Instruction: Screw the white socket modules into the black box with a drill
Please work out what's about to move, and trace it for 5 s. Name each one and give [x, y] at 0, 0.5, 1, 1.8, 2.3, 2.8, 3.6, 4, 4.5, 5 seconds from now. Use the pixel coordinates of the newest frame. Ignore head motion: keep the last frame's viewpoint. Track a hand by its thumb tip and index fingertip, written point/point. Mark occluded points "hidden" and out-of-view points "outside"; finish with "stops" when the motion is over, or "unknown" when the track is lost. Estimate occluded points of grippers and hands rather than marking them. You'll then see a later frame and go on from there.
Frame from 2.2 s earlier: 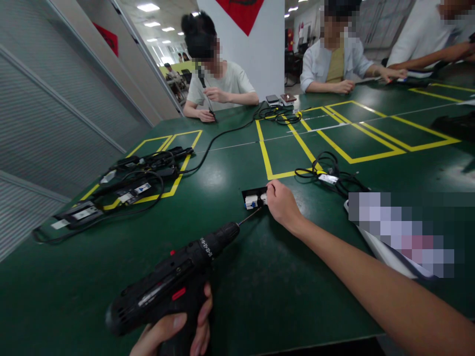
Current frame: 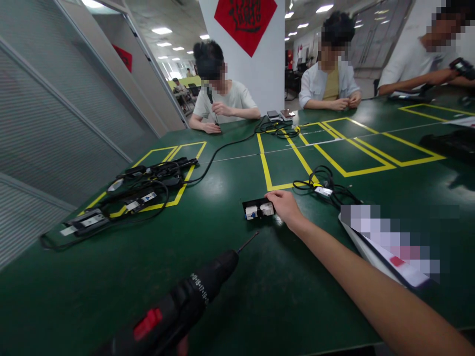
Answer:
black cordless drill: hidden [238, 316] [266, 274] stops
black box with white socket modules: [259, 210] [259, 209] [251, 211] [250, 214] [248, 215] [244, 215] [246, 214] [246, 215] [243, 218] [233, 218]
small black bracket: hidden hidden hidden hidden hidden hidden [207, 217] [128, 259] [134, 255] [141, 251]
right hand: [269, 195]/[264, 196] [269, 196]/[264, 196] [263, 198]/[259, 205] [247, 217]/[246, 219] [238, 246]/[252, 248] [249, 207]/[251, 209] [253, 207]/[253, 209] [253, 207]/[253, 210] [251, 208]/[248, 207] [236, 221]/[238, 212]

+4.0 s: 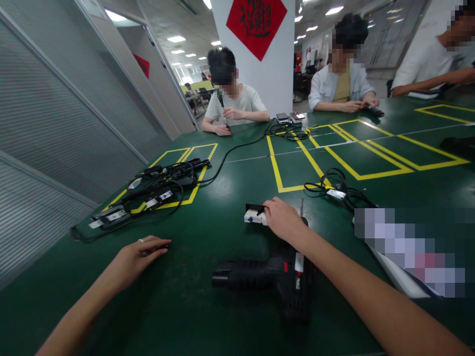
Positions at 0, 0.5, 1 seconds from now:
black box with white socket modules: [258, 215] [256, 218] [247, 217]
small black bracket: [151, 252] [157, 249] [165, 244]
left hand: [166, 250]/[175, 243] [206, 234]/[209, 211] [250, 225]/[252, 213]
right hand: [266, 207]/[265, 210] [264, 209]/[261, 207] [251, 220]/[251, 211]

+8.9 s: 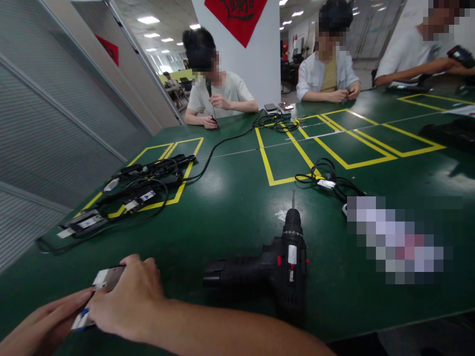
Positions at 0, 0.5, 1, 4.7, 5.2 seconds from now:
black box with white socket modules: [100, 295] [188, 222] [256, 201] stops
right hand: [96, 293]/[127, 265] [189, 233]/[203, 208] [257, 210]/[267, 200] [283, 185]/[276, 185] [279, 186]/[273, 186]

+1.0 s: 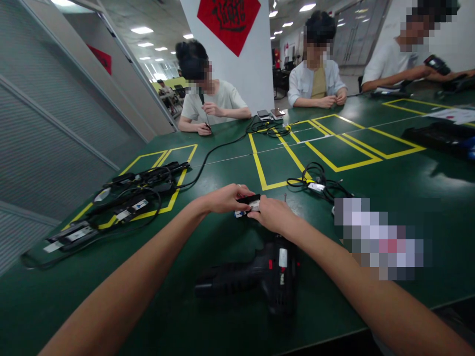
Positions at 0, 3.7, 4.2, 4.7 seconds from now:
black cordless drill: [267, 275] hidden hidden [175, 295]
right hand: [250, 215]/[259, 205] [274, 190]/[268, 190] [271, 191]/[265, 191] [263, 190]/[258, 194]

